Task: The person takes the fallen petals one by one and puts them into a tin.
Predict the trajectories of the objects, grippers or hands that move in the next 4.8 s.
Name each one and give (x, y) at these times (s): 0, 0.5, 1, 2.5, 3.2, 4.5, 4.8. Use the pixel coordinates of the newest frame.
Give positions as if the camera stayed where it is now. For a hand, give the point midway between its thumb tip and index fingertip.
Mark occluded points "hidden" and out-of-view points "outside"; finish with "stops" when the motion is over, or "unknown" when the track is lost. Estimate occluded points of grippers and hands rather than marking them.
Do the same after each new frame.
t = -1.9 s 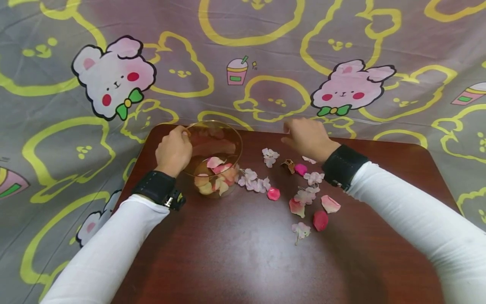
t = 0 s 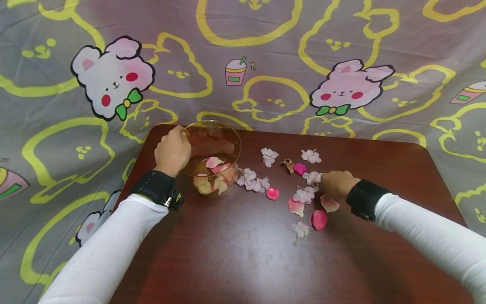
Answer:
pale pink rose petal: (330, 204) (330, 206) (330, 207) (293, 175) (273, 166) (230, 148) (225, 166)
right hand: (311, 194) (308, 201) (310, 202) (281, 175) (259, 166) (221, 147) (217, 153)

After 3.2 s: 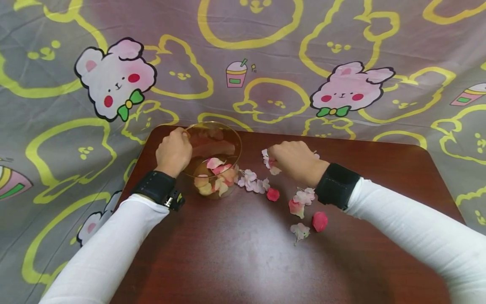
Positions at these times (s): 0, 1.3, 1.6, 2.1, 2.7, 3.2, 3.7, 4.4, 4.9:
pale pink rose petal: (273, 167) (230, 149) (226, 167) hidden hidden hidden hidden hidden hidden
right hand: (260, 167) (222, 148) (218, 154) (225, 152) (244, 162) (254, 176) (268, 193) (279, 205) (277, 204)

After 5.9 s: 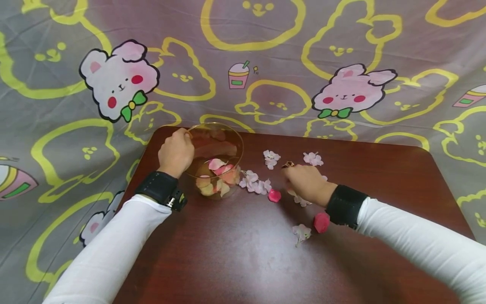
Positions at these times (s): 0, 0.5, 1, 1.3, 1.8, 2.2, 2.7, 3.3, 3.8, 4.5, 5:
pink and cream rose petal: (292, 193) (287, 185) (274, 178) (267, 172) (250, 159) (238, 153) hidden hidden hidden hidden hidden
right hand: (274, 187) (268, 182) (257, 173) (253, 167) (236, 154) (224, 148) (218, 151) (226, 145) (252, 139) (279, 148) (278, 161)

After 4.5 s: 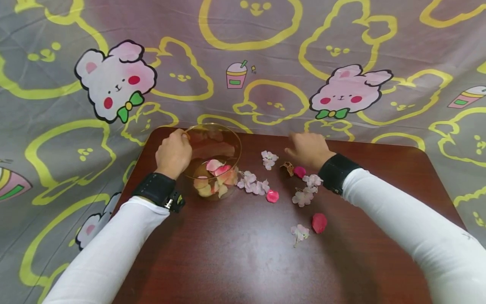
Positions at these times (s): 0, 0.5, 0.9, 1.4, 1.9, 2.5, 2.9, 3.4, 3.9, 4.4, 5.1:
dried brown petal: (288, 169) (288, 169) (287, 169) (286, 169) (287, 164) (281, 152) (269, 148) (253, 143) (238, 145) (226, 159) hidden
right hand: (277, 149) (276, 162) (273, 169) (275, 169) (274, 164) (269, 150) (257, 146) (243, 141) (232, 141) (220, 151) (236, 146)

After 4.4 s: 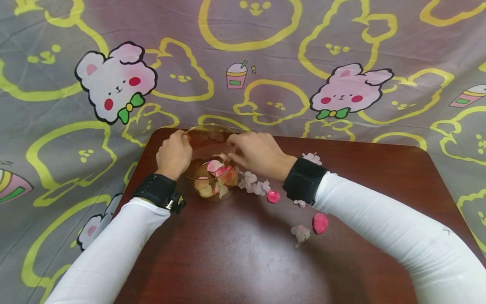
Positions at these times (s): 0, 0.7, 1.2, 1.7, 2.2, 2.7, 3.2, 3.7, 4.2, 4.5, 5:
magenta rose petal: (293, 174) (293, 174) (293, 174) (293, 174) (293, 174) (293, 174) (291, 172) (288, 174) (277, 166) (268, 164) (252, 155)
right hand: (221, 152) (236, 146) (256, 151) (267, 159) (273, 166) (280, 169) (280, 172) (275, 175) (269, 168) (260, 165) (246, 157)

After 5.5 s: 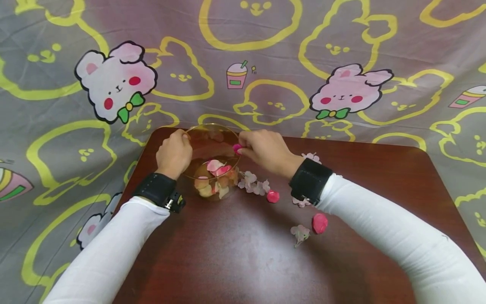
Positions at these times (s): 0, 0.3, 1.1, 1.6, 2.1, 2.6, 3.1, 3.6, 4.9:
magenta rose petal: (238, 149) (228, 149) (209, 191) stops
round bright pink rose petal: (273, 196) (273, 196) (273, 196) (273, 196) (273, 196) (273, 196) (273, 196) (271, 197) (267, 186)
right hand: (232, 151) (222, 152) (219, 155) (236, 153) (248, 166) (255, 179) (261, 190) (262, 196) (258, 187)

